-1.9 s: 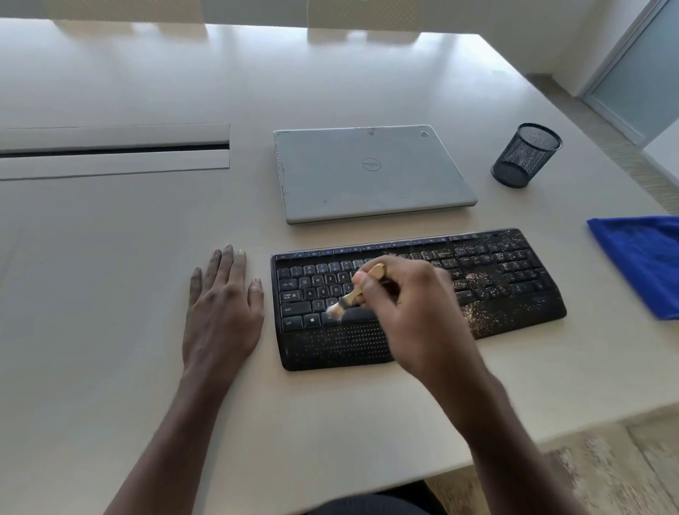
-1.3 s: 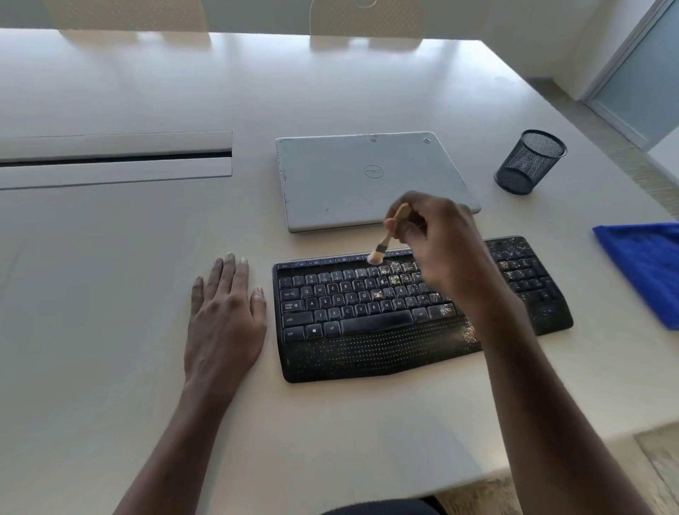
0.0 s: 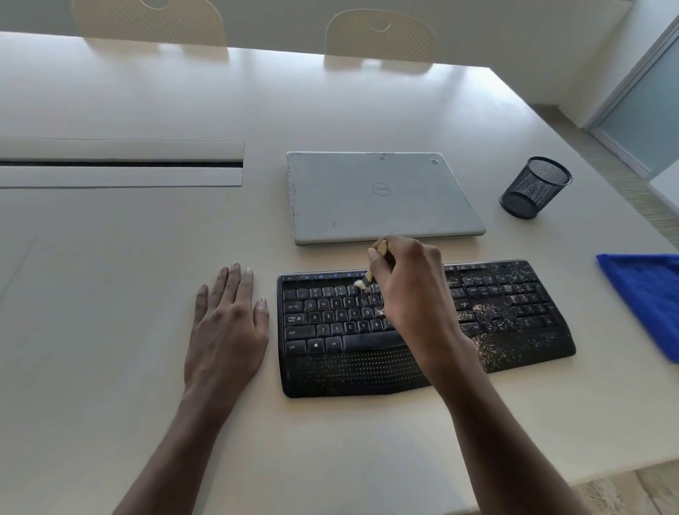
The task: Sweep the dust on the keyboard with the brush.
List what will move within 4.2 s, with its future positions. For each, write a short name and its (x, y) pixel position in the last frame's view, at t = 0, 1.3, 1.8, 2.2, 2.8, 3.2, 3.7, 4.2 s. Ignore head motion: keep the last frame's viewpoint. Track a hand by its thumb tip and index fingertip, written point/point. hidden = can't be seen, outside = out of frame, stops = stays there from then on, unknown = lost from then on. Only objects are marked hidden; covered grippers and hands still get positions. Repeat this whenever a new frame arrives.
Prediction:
small wooden-handled brush: (372, 270) (383, 262) (371, 263) (329, 258) (351, 262) (337, 275) (340, 276) (363, 283)
right hand: (372, 245)/(375, 266) (385, 245)/(386, 267) (373, 245)/(374, 264) (337, 250)/(326, 252) (352, 244)/(342, 249) (340, 267)/(331, 270) (346, 269)/(339, 272) (364, 258)/(366, 278)

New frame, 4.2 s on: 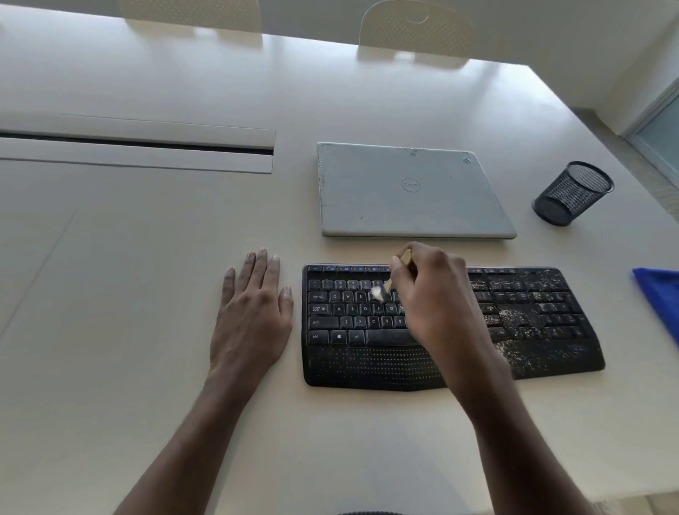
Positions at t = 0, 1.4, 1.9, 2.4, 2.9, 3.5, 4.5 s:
small wooden-handled brush: (393, 278) (414, 278) (420, 281) (422, 275) (419, 278) (386, 291) (411, 289)
right hand: (396, 254)/(396, 274) (419, 248)/(421, 276) (425, 251)/(427, 277) (430, 254)/(428, 277) (425, 258)/(425, 282) (387, 261)/(388, 287) (401, 278)/(394, 286)

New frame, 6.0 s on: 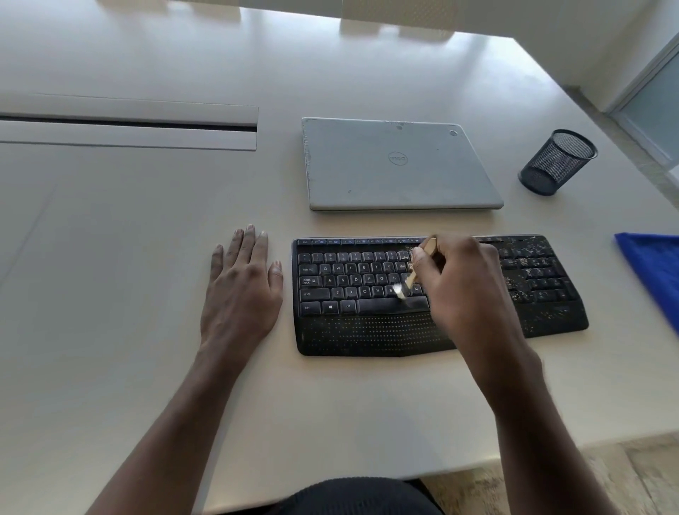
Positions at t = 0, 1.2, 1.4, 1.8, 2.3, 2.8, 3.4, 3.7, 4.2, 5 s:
small wooden-handled brush: (414, 273) (389, 276) (383, 274) (379, 275) (399, 278) (397, 284) (443, 261) (410, 228) (391, 210) (414, 225)
right hand: (420, 241)/(423, 269) (394, 242)/(395, 270) (388, 247)/(389, 271) (375, 263)/(372, 271) (409, 266)/(399, 269) (400, 271)/(394, 276) (443, 244)/(434, 248) (414, 219)/(403, 216) (400, 201)/(389, 195) (420, 212)/(409, 212)

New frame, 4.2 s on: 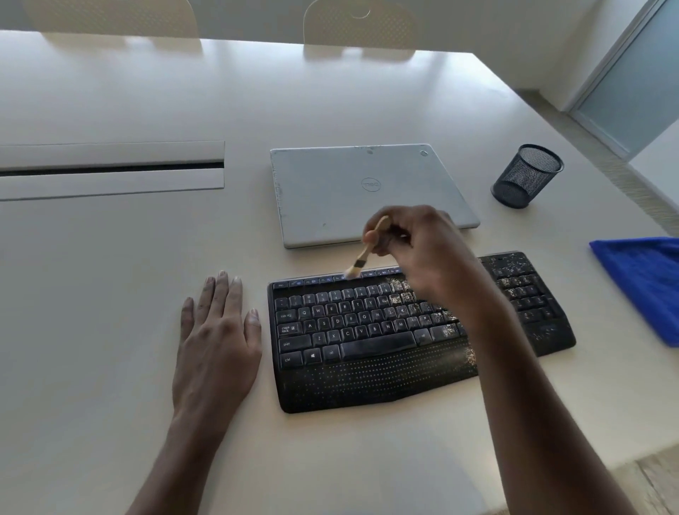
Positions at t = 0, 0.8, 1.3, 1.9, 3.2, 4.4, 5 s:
small wooden-handled brush: (367, 250) (392, 261) (372, 244) (370, 244) (390, 252) (355, 246) (358, 247)
right hand: (375, 240)/(363, 235) (397, 248)/(385, 248) (383, 229)/(375, 231) (380, 230)/(372, 230) (391, 222)/(390, 240) (357, 226)/(357, 241) (355, 227)/(353, 235)

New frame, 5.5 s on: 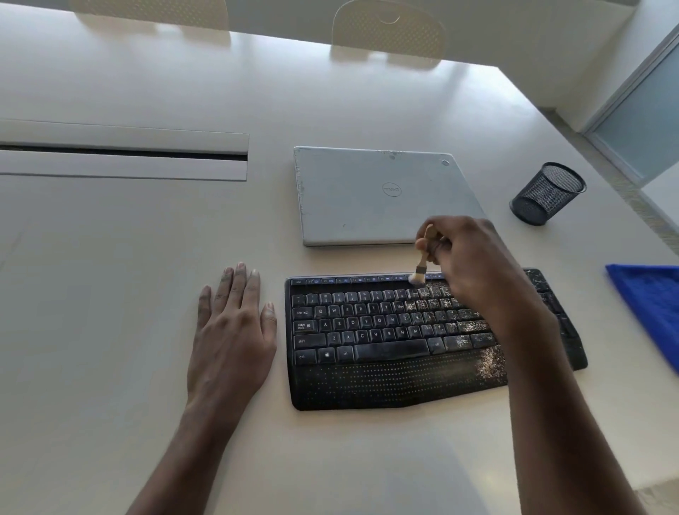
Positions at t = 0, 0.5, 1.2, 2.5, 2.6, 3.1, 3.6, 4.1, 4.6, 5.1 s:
small wooden-handled brush: (424, 257) (442, 258) (429, 281) (427, 282) (425, 289) (416, 274) (419, 275) (412, 289) (428, 294) (440, 314)
right hand: (422, 239)/(412, 240) (449, 240)/(441, 243) (436, 253)/(434, 276) (433, 261)/(430, 284) (432, 267)/(429, 288) (423, 252)/(419, 268) (422, 257)/(419, 274) (416, 279)/(409, 280) (437, 276)/(432, 291) (447, 283)/(447, 306)

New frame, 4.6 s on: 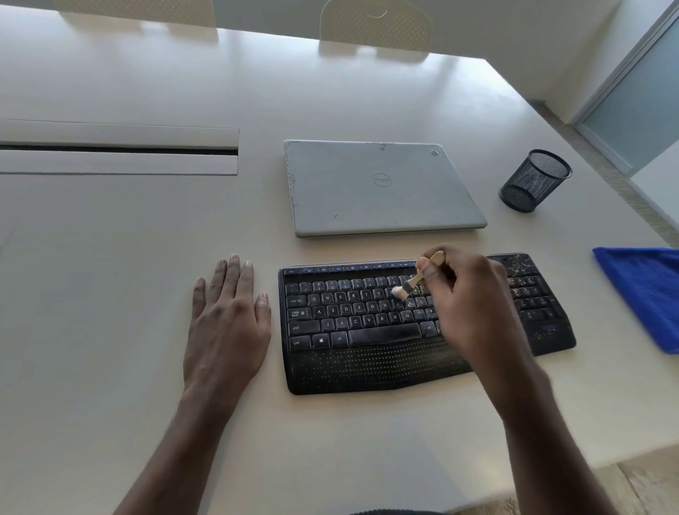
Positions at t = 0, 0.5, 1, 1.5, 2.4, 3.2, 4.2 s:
small wooden-handled brush: (418, 276) (430, 295) (425, 291) (395, 291) (407, 306) (453, 302) (456, 342)
right hand: (426, 258)/(421, 273) (436, 265)/(436, 288) (430, 264)/(427, 284) (403, 281)/(395, 283) (415, 295)/(409, 297) (465, 284)/(458, 298) (466, 312)/(462, 329)

